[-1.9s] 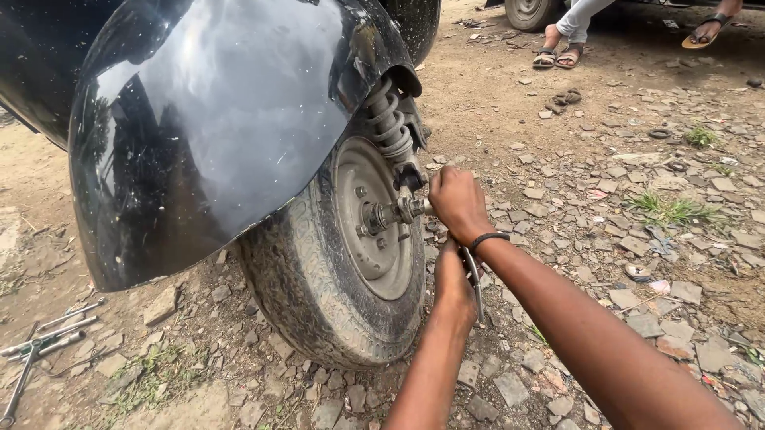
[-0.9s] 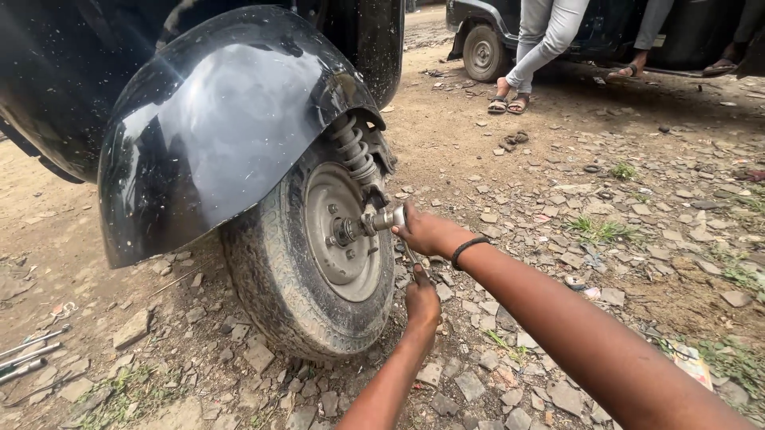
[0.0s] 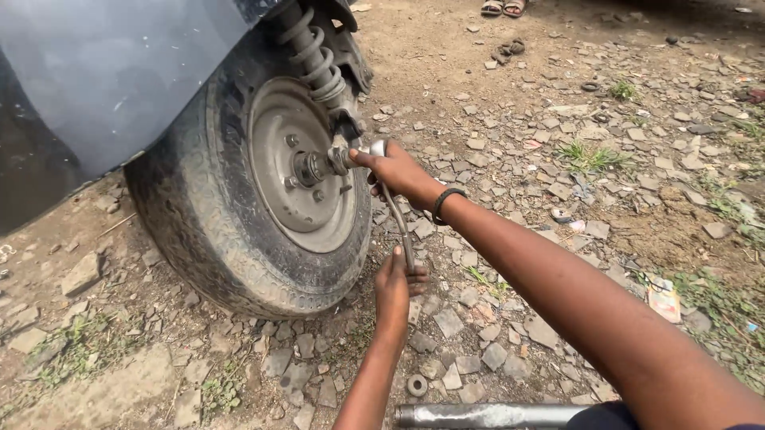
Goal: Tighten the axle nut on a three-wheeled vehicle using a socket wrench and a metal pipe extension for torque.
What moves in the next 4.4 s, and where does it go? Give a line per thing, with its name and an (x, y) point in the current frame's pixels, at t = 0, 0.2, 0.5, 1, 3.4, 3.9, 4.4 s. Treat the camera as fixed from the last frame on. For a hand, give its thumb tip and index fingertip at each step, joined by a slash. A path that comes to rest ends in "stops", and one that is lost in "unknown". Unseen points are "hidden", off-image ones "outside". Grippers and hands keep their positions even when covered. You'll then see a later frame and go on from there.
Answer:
ratchet socket wrench: (387, 193) (389, 200) (389, 191) (394, 179) (370, 182) (372, 181) (396, 200)
long metal pipe: (502, 416) (502, 416) (499, 419) (545, 417) hidden hidden (418, 338)
left hand: (398, 250)/(416, 263) (434, 368)/(427, 371) outside/(468, 402) (514, 393)/(504, 400) unknown
right hand: (349, 152)/(369, 159) (351, 154)/(371, 160) (351, 148)/(369, 153) (352, 138)/(360, 156) (331, 147)/(341, 163) (335, 144)/(348, 160) (358, 148)/(382, 157)

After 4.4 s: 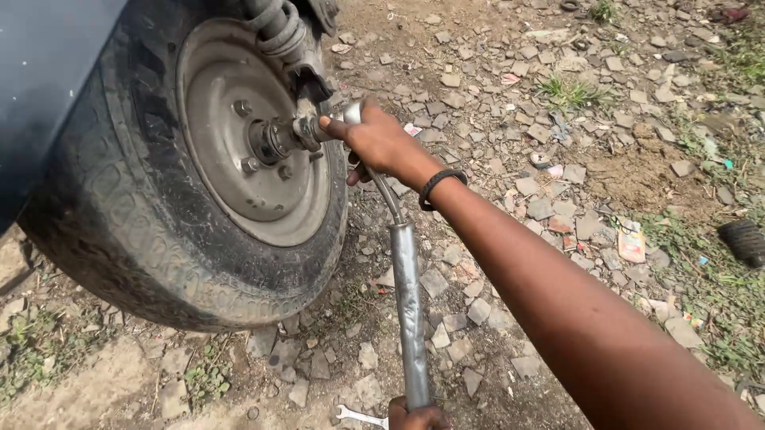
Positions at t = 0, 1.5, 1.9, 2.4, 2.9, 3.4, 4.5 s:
ratchet socket wrench: (373, 171) (348, 176) (348, 176) (384, 183) (361, 193) (363, 177) hidden
long metal pipe: (411, 328) outside (385, 399) (415, 399) (402, 373) (412, 352) (419, 322)
left hand: (447, 417)/(438, 408) outside outside (439, 425)/(426, 419) (432, 395)/(423, 396) (443, 409)/(428, 397) outside
right hand: (327, 125)/(355, 129) (382, 353)/(383, 376) (408, 249)/(404, 256) (383, 191)/(388, 218) (386, 217)/(378, 236) (375, 256)/(378, 248) outside

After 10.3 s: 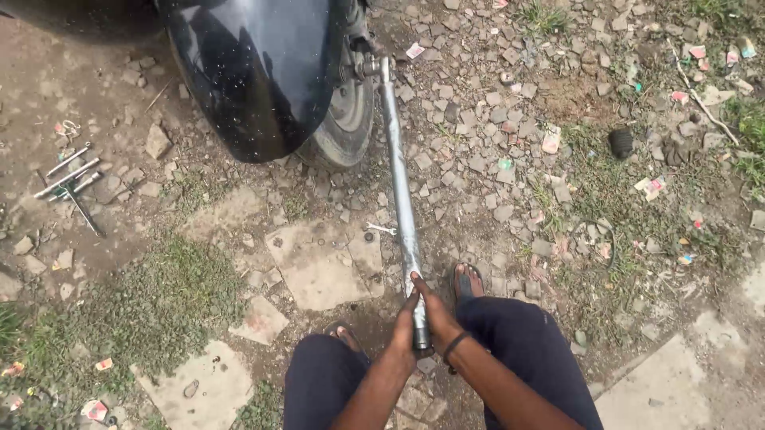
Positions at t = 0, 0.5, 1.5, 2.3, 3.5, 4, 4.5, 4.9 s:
ratchet socket wrench: (386, 72) hidden hidden hidden (382, 51) (381, 38) stops
long metal pipe: (403, 209) (402, 225) (407, 219) (413, 188) (400, 162) (411, 175) (423, 182) (441, 210)
left hand: (414, 300)/(433, 313) (390, 299)/(416, 321) (399, 276)/(410, 289) (424, 265)/(432, 284) unknown
right hand: (418, 279)/(408, 300) (410, 293)/(400, 315) (421, 266)/(395, 282) (435, 243)/(422, 279) (414, 203)/(391, 218) (404, 147)/(402, 163) (409, 164)/(416, 166) (434, 221)/(437, 218)

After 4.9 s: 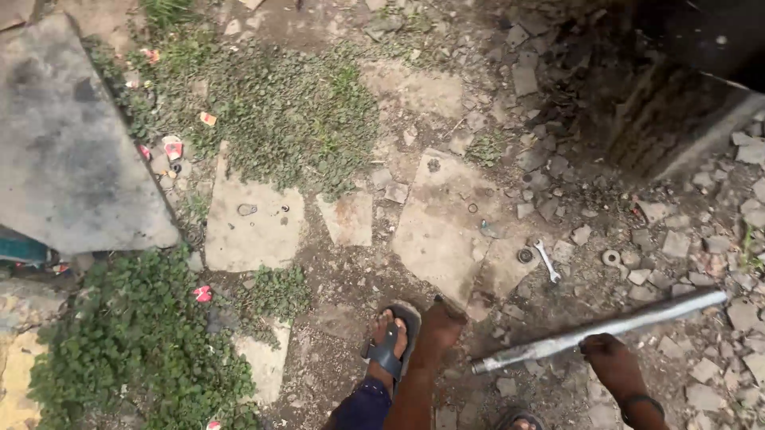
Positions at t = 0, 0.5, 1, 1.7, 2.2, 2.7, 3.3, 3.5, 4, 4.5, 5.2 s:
ratchet socket wrench: outside outside outside outside outside outside outside outside outside (671, 80) (607, 196)
long metal pipe: (600, 331) hidden hidden hidden (580, 277) (580, 277) (580, 277) (580, 277) (580, 277) hidden hidden
metal lock washer with tab: (246, 209) (246, 209) (269, 210) (384, 303) (500, 271) (722, 208) outside outside hidden hidden hidden
left hand: (456, 320)/(449, 319) (229, 240)/(214, 234) (243, 230)/(242, 220) (256, 246)/(259, 239) (529, 249)/(535, 239) outside outside outside outside (748, 146)/(749, 133) (726, 95)/(718, 87)
right hand: (581, 341)/(586, 337) (303, 236)/(305, 233) (246, 212)/(241, 209) (353, 287)/(353, 281) (557, 241)/(548, 257) outside outside outside outside outside/(764, 51) (631, 184)/(654, 174)

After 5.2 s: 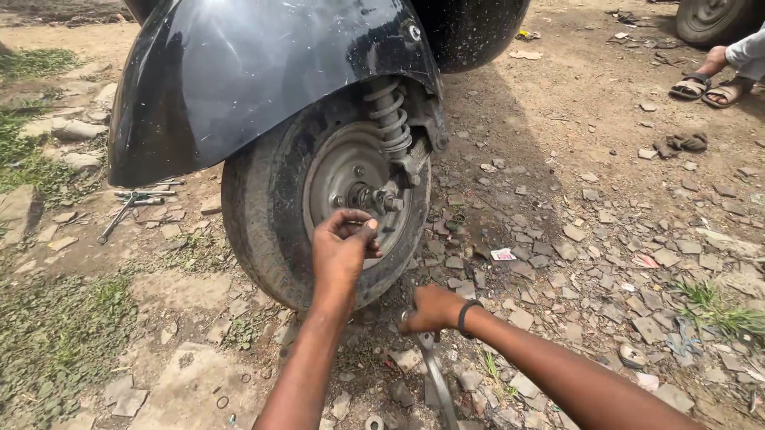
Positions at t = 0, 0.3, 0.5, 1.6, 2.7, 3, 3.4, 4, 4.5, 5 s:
ratchet socket wrench: (433, 364) (405, 380) stops
metal lock washer with tab: hidden hidden (434, 230) (419, 185) (419, 182) (418, 181) (415, 178) (406, 177) stops
left hand: (372, 217)/(369, 214) (381, 216)/(384, 213) (379, 217)/(375, 213) (406, 178)/(402, 177) (409, 175)/(403, 169) (408, 175)/(403, 170) (402, 175)/(399, 169) (398, 179)/(400, 166) (399, 179)/(404, 161) (399, 172)/(400, 156)
right hand: (401, 327)/(428, 320) (385, 356)/(401, 339) (430, 207)/(424, 212) (417, 202)/(424, 168) (419, 194)/(423, 173) (417, 193)/(419, 173) (415, 192)/(418, 170) (417, 188)/(414, 168) (414, 186)/(412, 166) (420, 181)/(424, 154)

